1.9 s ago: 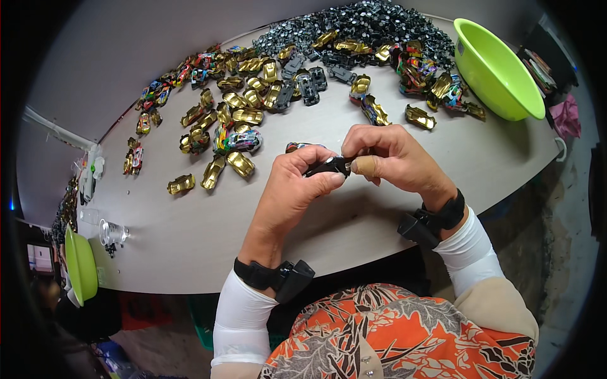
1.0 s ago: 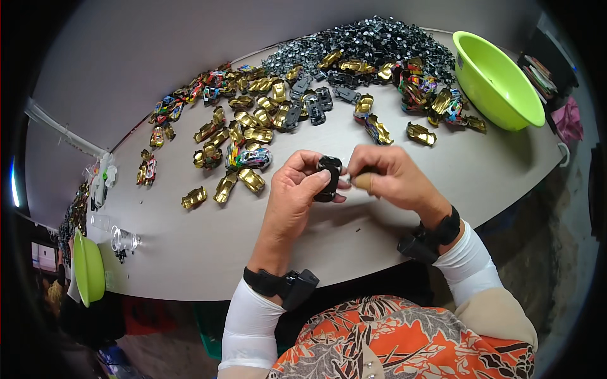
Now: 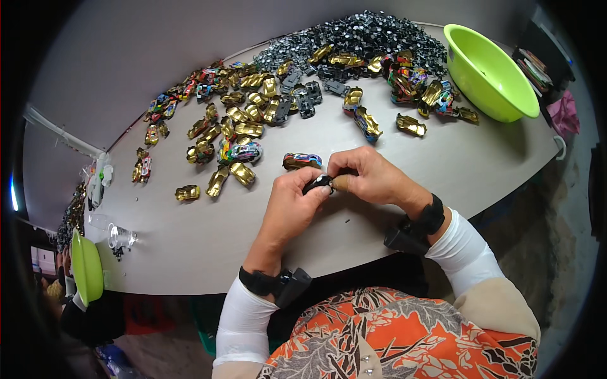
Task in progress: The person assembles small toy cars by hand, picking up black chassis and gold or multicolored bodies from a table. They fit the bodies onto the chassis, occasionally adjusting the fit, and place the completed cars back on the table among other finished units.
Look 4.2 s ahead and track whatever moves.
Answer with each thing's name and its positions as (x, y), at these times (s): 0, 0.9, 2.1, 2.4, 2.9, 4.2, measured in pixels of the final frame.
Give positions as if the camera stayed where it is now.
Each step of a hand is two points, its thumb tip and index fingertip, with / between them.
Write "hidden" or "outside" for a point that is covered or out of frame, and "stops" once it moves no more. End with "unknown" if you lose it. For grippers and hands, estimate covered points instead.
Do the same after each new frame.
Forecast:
toy car with black underside: (319, 184) (235, 316) hidden hidden hidden hidden
red multicolored car body with gold interior: (303, 161) (303, 163) (308, 154) (323, 154) (344, 125) (328, 141)
small metal hand tool: (341, 173) (324, 148) (348, 144) (340, 150) hidden hidden
left hand: (327, 190)/(329, 184) (239, 317)/(234, 307) (304, 160)/(304, 143) (318, 155)/(320, 149) (311, 119)/(304, 124) (327, 154)/(315, 148)
right hand: (337, 184)/(331, 180) (320, 157)/(320, 148) (340, 150)/(338, 140) (330, 160)/(330, 148) (338, 145)/(341, 128) (338, 149)/(337, 137)

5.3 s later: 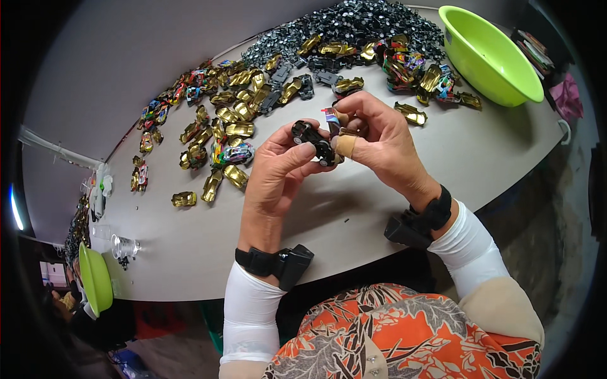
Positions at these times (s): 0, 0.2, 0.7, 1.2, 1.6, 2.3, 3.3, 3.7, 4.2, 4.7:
red multicolored car body with gold interior: (334, 124) (333, 126) (323, 137) (322, 140) (322, 142) (318, 147) (319, 167) (319, 174) hidden hidden
black wheeled car chassis: (314, 142) (312, 142) (317, 147) (320, 148) (321, 151) (312, 162) (318, 159) (308, 156) (329, 173) (323, 178)
small metal hand tool: (352, 129) (351, 130) (345, 143) (346, 143) (344, 145) (347, 144) (343, 155) (337, 170) (349, 156) (343, 169)
left hand: (310, 144)/(314, 123) (310, 144)/(313, 123) (322, 152)/(321, 126) (327, 154)/(323, 124) (325, 152)/(324, 126) (322, 165)/(324, 152) (318, 162)/(316, 145) (307, 148)/(308, 137) (338, 178)/(343, 166) (334, 185)/(338, 179)
right hand: (337, 139)/(335, 117) (337, 139)/(336, 117) (333, 150)/(326, 122) (336, 153)/(324, 131) (333, 155)/(324, 137) (347, 146)/(343, 149) (342, 158)/(334, 152) (340, 169)/(331, 165) (351, 165)/(345, 163) (339, 176)/(337, 170)

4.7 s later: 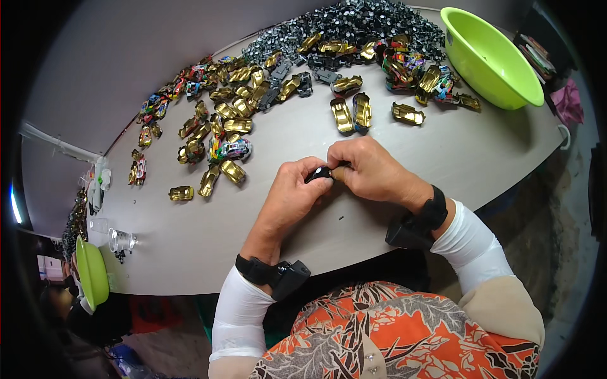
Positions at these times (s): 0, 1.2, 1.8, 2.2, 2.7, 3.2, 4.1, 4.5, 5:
red and blue car body with gold interior: (341, 115) (307, 166) (332, 198) (309, 155) (303, 144) (328, 136) (329, 128) (328, 132) (324, 144)
black wheeled car chassis: hidden hidden hidden hidden hidden hidden (253, 125) (296, 152) (303, 149)
white and purple patterned car body: (235, 149) (237, 150) (301, 150) (331, 148) (327, 141) (341, 128) (360, 110) stops
left hand: (330, 182)/(335, 176) (230, 150)/(233, 132) (307, 158)/(291, 130) (319, 168)/(309, 140) (314, 153)/(309, 134) (292, 109)/(288, 101) (266, 131)/(258, 115) (295, 148)/(297, 138) (305, 150)/(295, 146)
right hand: (336, 173)/(334, 167) (327, 153)/(329, 144) (367, 102)/(367, 96) (344, 140)/(338, 132) (332, 144)/(331, 125) (330, 140)/(329, 134) (331, 136)/(328, 131) (335, 126)/(325, 120) (333, 132)/(318, 130)

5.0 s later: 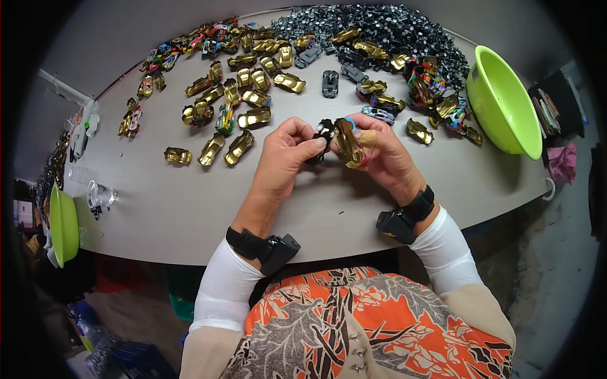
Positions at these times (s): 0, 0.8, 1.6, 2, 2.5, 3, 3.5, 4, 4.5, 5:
red and blue car body with gold interior: (348, 143) (355, 138) (338, 148) (336, 150) (344, 146) (340, 151) (344, 145) (344, 148) (344, 149) (339, 147)
black wheeled car chassis: (321, 140) (321, 141) (329, 153) (332, 160) (337, 151) (333, 159) stops
left hand: (323, 141)/(312, 134) (320, 140)/(321, 116) (330, 153)/(332, 128) (335, 158)/(337, 131) (343, 157)/(341, 127) (336, 151)/(335, 129) (340, 151)/(340, 134) (332, 149)/(334, 131) stops
right hand: (357, 133)/(341, 126) (357, 140)/(359, 114) (345, 159)/(338, 133) (346, 161)/(339, 143) (347, 157)/(346, 140) (345, 161)/(344, 141) (345, 155)/(345, 139) stops

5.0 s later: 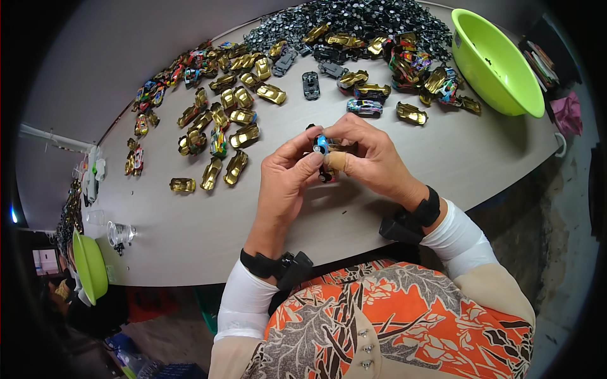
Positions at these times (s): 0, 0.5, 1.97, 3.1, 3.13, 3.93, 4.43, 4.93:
red and blue car body with gold interior: (323, 151) (329, 156) (349, 127) (333, 141) (332, 141) (325, 151) (325, 151) (318, 149)
black wheeled car chassis: (322, 161) (321, 162) (314, 153) (317, 151) (318, 152) (322, 161) (315, 151) (308, 150)
small metal hand tool: (343, 148) (344, 145) hidden hidden hidden hidden (345, 143) (341, 136)
left hand: (319, 152)/(320, 132) (316, 150)/(324, 135) (297, 143)/(313, 132) (310, 150)/(310, 128) (312, 151)/(312, 128) (321, 156)/(322, 135) (313, 152)/(318, 131) (305, 146)/(313, 130)
right hand: (331, 158)/(325, 141) (332, 153)/(327, 143) (349, 144)/(350, 109) (335, 157)/(334, 131) (334, 157)/(333, 132) (330, 160)/(325, 143) (344, 158)/(327, 132) (352, 157)/(330, 124)

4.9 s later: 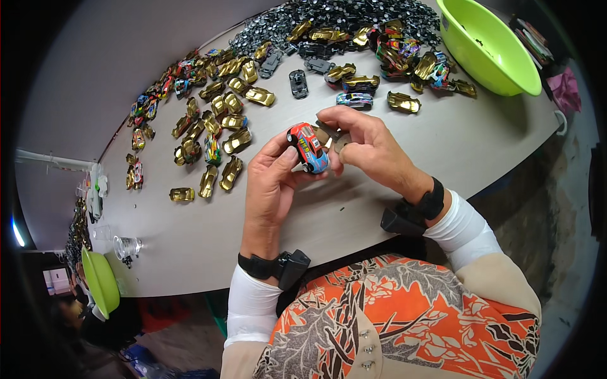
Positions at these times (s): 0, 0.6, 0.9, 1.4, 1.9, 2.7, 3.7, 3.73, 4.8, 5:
red and blue car body with gold interior: (309, 148) (324, 160) (322, 136) (324, 139) (333, 135) (320, 150) (323, 154) (322, 154) (329, 153) (327, 158)
black wheeled car chassis: (299, 150) (308, 162) (300, 148) (310, 153) (299, 147) (313, 155) (320, 163) (320, 163) (297, 146) (294, 150)
small metal hand tool: (331, 132) hidden hidden hidden (348, 129) hidden hidden hidden hidden hidden
left hand: (294, 146)/(302, 129) (293, 151)/(306, 133) (290, 150)/(294, 123) (306, 155)/(304, 126) (290, 147)/(292, 120) (314, 161)/(308, 131) (318, 165)/(316, 138) (318, 165)/(315, 137) (276, 136)/(293, 135) (280, 137)/(293, 140)
right hand: (344, 153)/(318, 121) (334, 155)/(323, 141) (329, 155)/(320, 120) (329, 158)/(325, 135) (331, 145)/(331, 117) (326, 165)/(316, 140) (323, 152)/(318, 142) (323, 151)/(317, 141) (334, 160)/(332, 147) (329, 163)/(332, 148)

